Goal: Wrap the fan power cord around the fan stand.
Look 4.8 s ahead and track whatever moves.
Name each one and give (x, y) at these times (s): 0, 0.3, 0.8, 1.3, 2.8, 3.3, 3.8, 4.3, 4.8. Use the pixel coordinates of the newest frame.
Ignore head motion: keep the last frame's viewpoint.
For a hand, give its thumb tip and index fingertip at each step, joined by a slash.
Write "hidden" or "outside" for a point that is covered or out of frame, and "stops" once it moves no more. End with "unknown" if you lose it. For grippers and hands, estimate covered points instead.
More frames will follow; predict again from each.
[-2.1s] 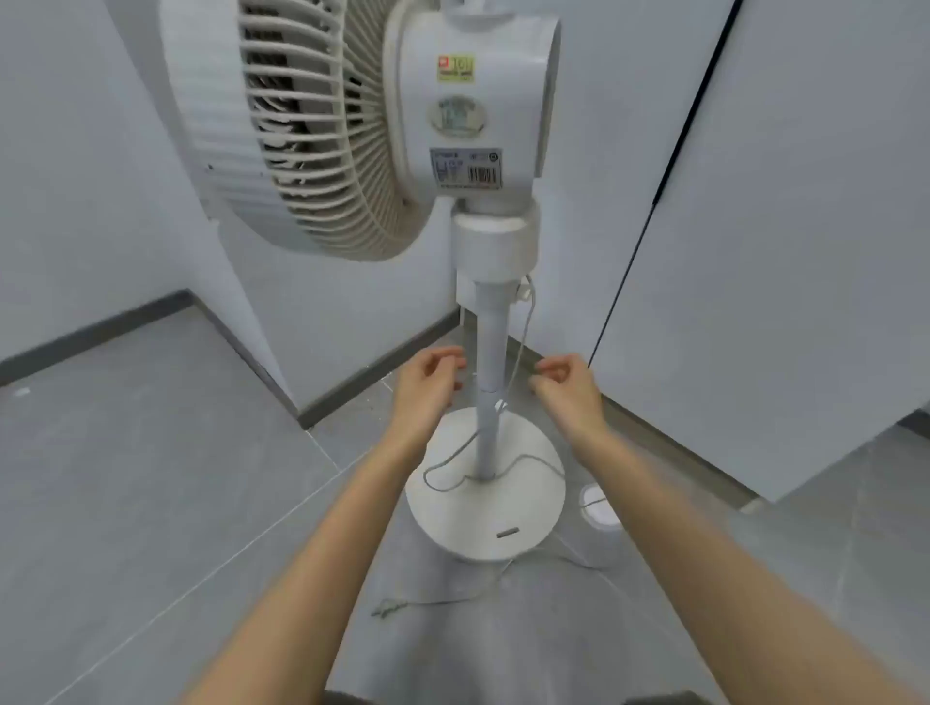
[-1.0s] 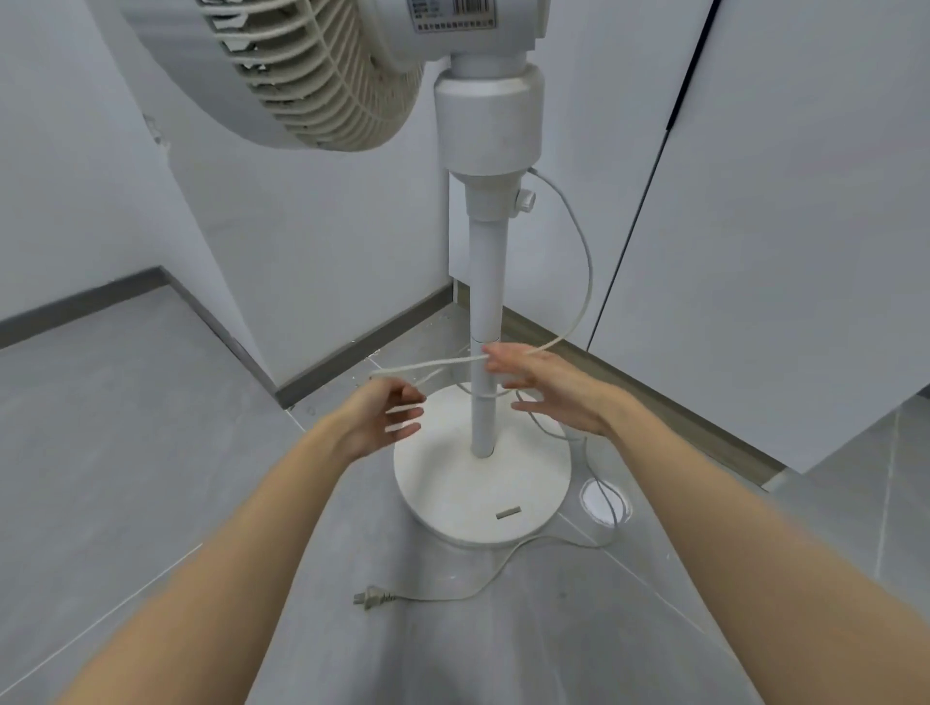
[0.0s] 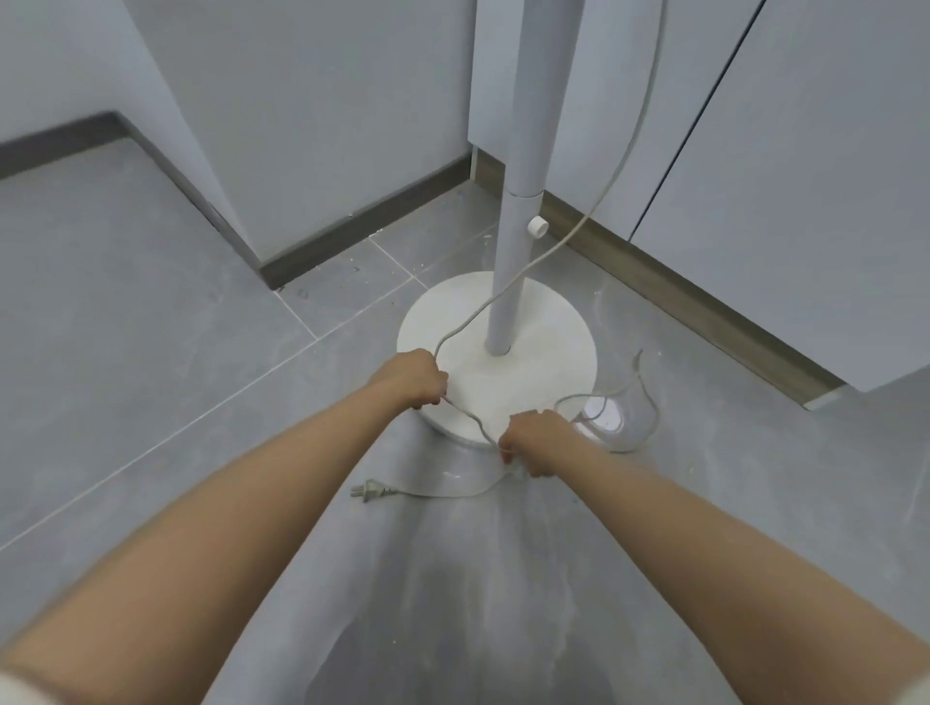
white pedestal fan: (532, 131) (532, 131) (532, 131) (532, 131) outside outside outside hidden hidden
white fan power cord with plug: (472, 419) (471, 417) (519, 254) (523, 182) (476, 19) outside hidden hidden hidden
left hand: (436, 379)/(437, 401) (427, 375)/(429, 397) (465, 303)/(482, 299) (393, 205)/(420, 213) (454, 13)/outside outside unknown
right hand: (533, 455)/(510, 451) (524, 434)/(528, 438) (521, 272)/(513, 290) (526, 279)/(504, 236) (487, 81)/(504, 105) (473, 87)/(492, 94) outside unknown

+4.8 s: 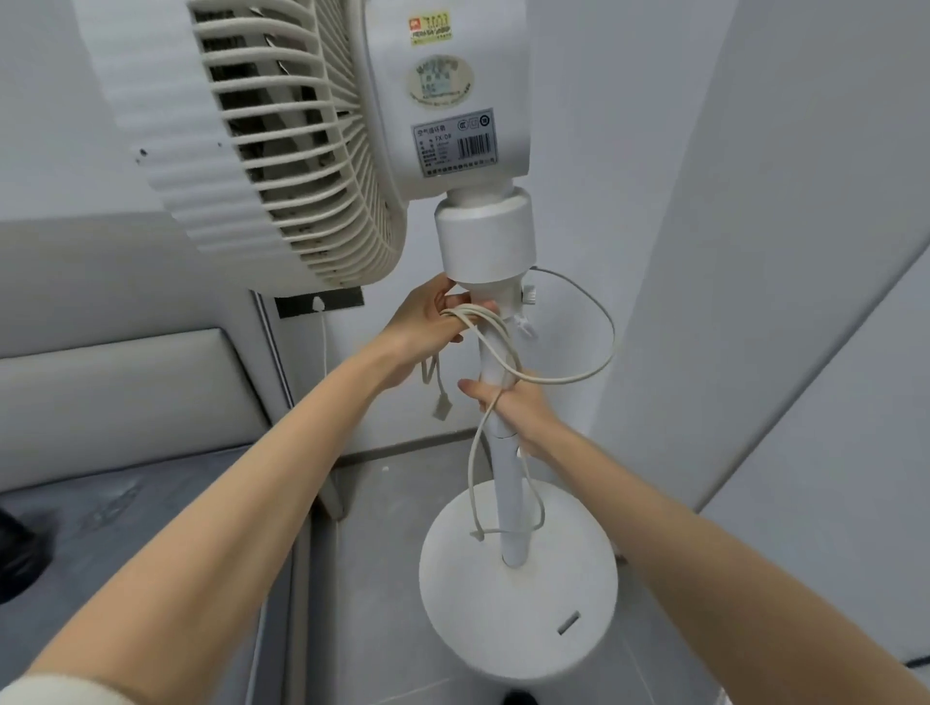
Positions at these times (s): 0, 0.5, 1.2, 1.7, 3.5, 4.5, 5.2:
white pedestal fan: (487, 247) (433, 229) (440, 325) (453, 363) (446, 396) (420, 370) (420, 370)
white fan power cord with plug: (497, 342) (432, 281) (431, 356) (443, 390) (443, 427) (441, 384) (434, 361)
left hand: (496, 300)/(489, 280) (434, 259)/(431, 245) (435, 345)/(434, 336) (447, 380)/(445, 367) (437, 414)/(430, 400) (440, 371)/(445, 378) (430, 345)/(439, 354)
right hand: (457, 382)/(476, 379) (406, 315)/(419, 317) (415, 371)/(427, 369) (428, 400)/(433, 396) (449, 438)/(454, 426) (476, 394)/(475, 393) (446, 381)/(454, 373)

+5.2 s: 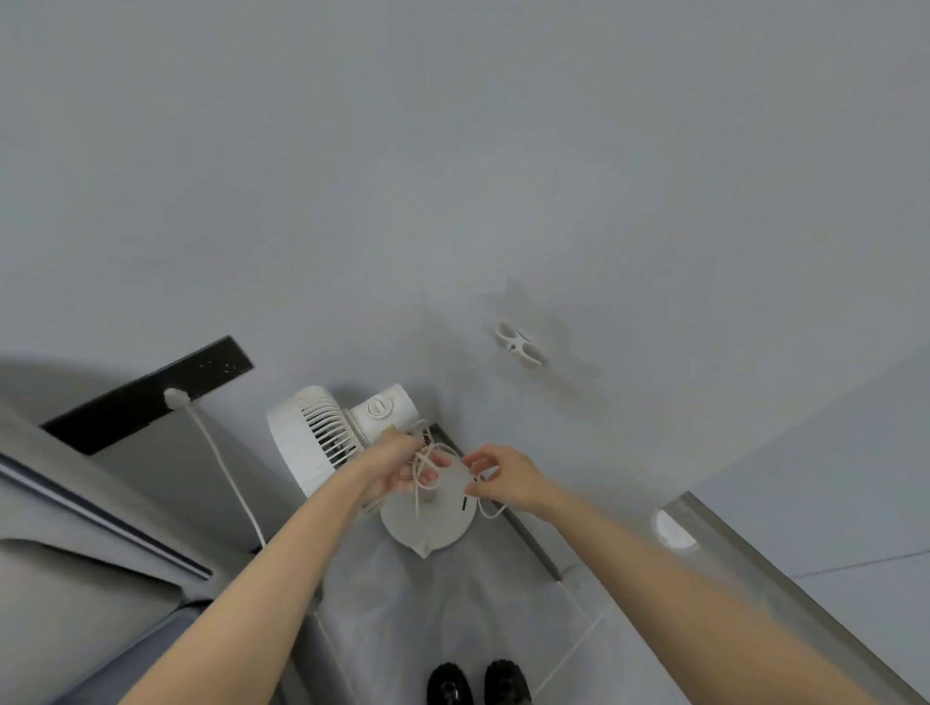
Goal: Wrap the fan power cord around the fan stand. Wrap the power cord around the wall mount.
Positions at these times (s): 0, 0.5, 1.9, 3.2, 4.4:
white fan power cord with plug: (434, 465) (397, 440) (596, 416) (578, 355) (567, 385)
left hand: (424, 447)/(438, 452) (402, 406)/(415, 426) (493, 302)/(505, 308) (485, 330)/(489, 343) (514, 335)/(522, 337)
right hand: (467, 492)/(464, 465) (414, 437)/(419, 418) (549, 370)/(540, 385) (575, 339)/(553, 338) (573, 394)/(553, 410)

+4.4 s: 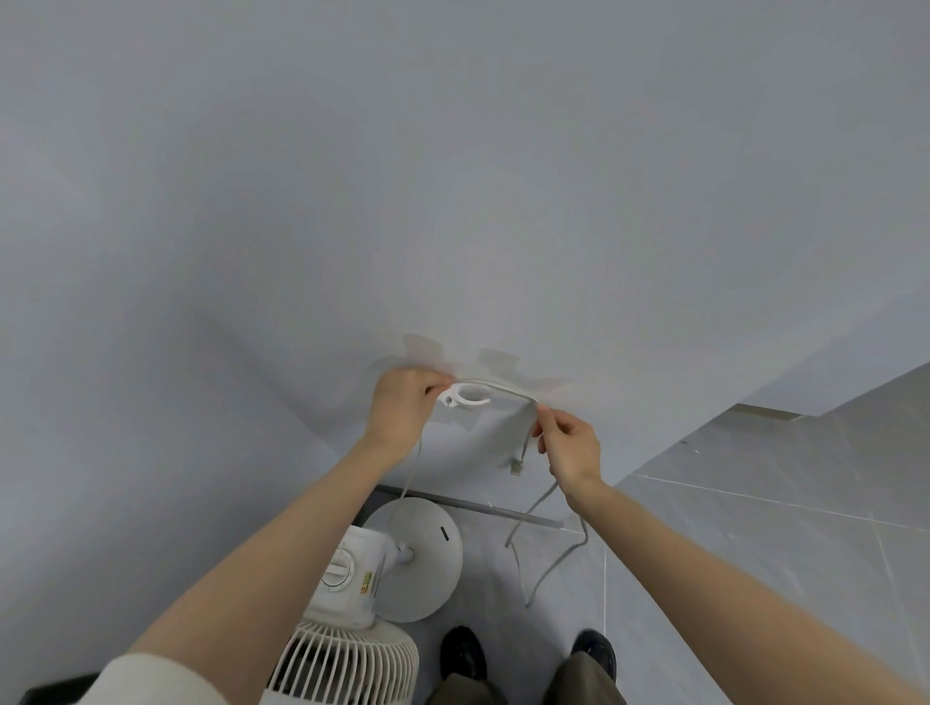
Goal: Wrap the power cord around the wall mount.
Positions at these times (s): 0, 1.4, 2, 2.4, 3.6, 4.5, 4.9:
white fan power cord with plug: (532, 404) (513, 459) (490, 430) (476, 405) (525, 388) (523, 480) (550, 462)
left hand: (441, 386)/(450, 382) (448, 422)/(456, 439) (419, 422)/(424, 424) (404, 392)/(408, 389) (443, 364)/(449, 392) (426, 383)/(442, 397) (434, 401)/(445, 382)
right hand: (541, 408)/(535, 439) (529, 463)/(534, 465) (494, 433)/(496, 436) (475, 400)/(475, 403) (553, 396)/(544, 402) (470, 425)/(463, 416) (511, 402)/(499, 397)

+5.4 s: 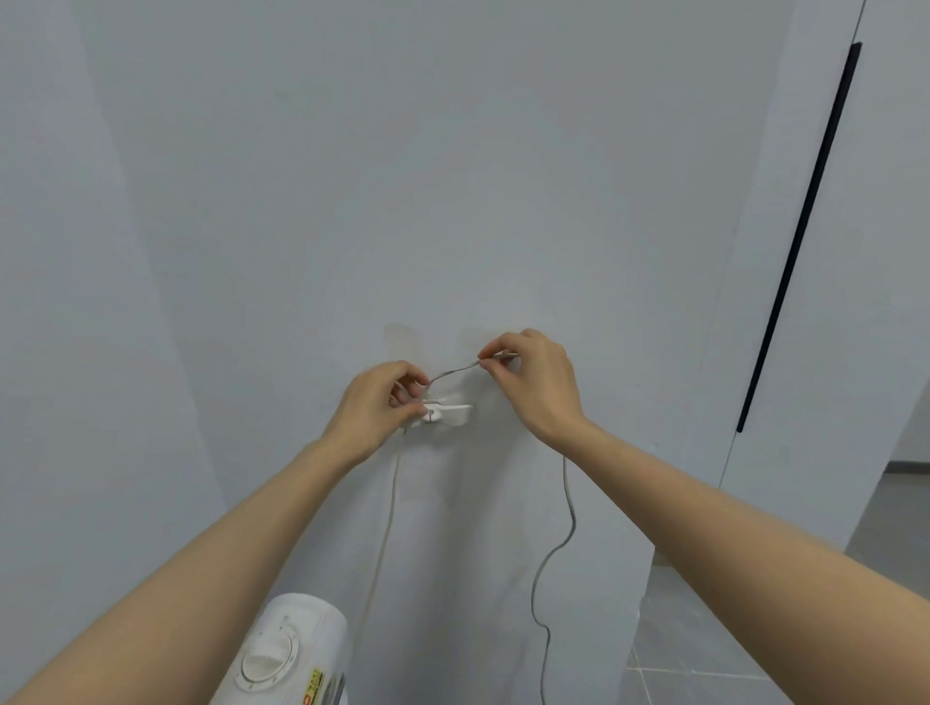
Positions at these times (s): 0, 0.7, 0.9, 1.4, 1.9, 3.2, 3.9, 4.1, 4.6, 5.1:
white fan power cord with plug: (564, 462) (495, 403) (484, 428) (469, 457) (485, 484) (511, 497) (507, 452) (539, 460) (522, 387) (512, 457)
left hand: (424, 410)/(427, 387) (423, 417)/(422, 398) (424, 419)/(425, 402) (418, 412)/(422, 392) (407, 489)/(465, 447) (394, 429)/(383, 413) (395, 388)/(405, 377) (409, 385)/(414, 367) (438, 395)/(434, 394) (442, 412)/(448, 392)
right hand: (487, 358)/(480, 359) (512, 400)/(501, 397) (517, 468)/(490, 441) (500, 486)/(478, 458) (520, 497)/(491, 485) (468, 412)/(453, 416) (482, 356)/(468, 357) (515, 364)/(500, 366) (547, 386)/(563, 399) (555, 481)/(547, 481)

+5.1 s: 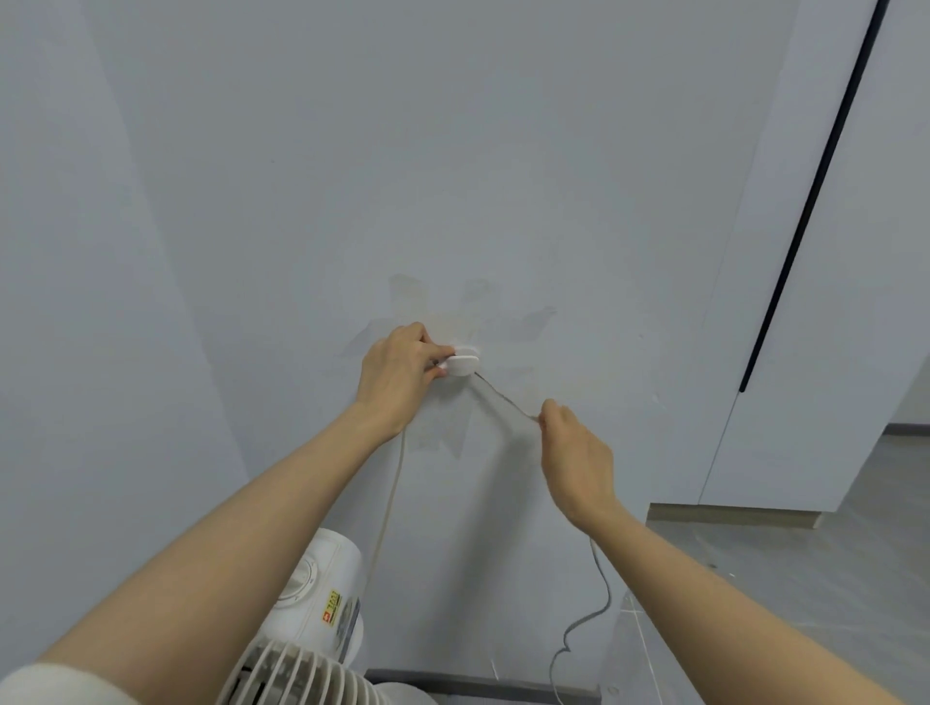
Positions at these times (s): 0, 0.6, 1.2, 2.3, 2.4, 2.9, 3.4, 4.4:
white fan power cord with plug: (516, 407) (497, 459) (505, 453) (501, 415) (505, 412) (525, 420) (544, 429) (546, 361)
left hand: (448, 363)/(454, 344) (441, 361)/(452, 348) (456, 447)/(474, 431) (383, 351)/(382, 351) (386, 342)/(384, 337) (394, 330)/(394, 333) (417, 315)/(417, 317) (441, 368)/(463, 344)
right hand: (558, 430)/(550, 429) (577, 513)/(540, 469) (549, 463)/(531, 446) (461, 349)/(459, 359) (468, 338)/(463, 348) (485, 341)/(482, 352) (517, 339)/(511, 350) (585, 364)/(566, 349)

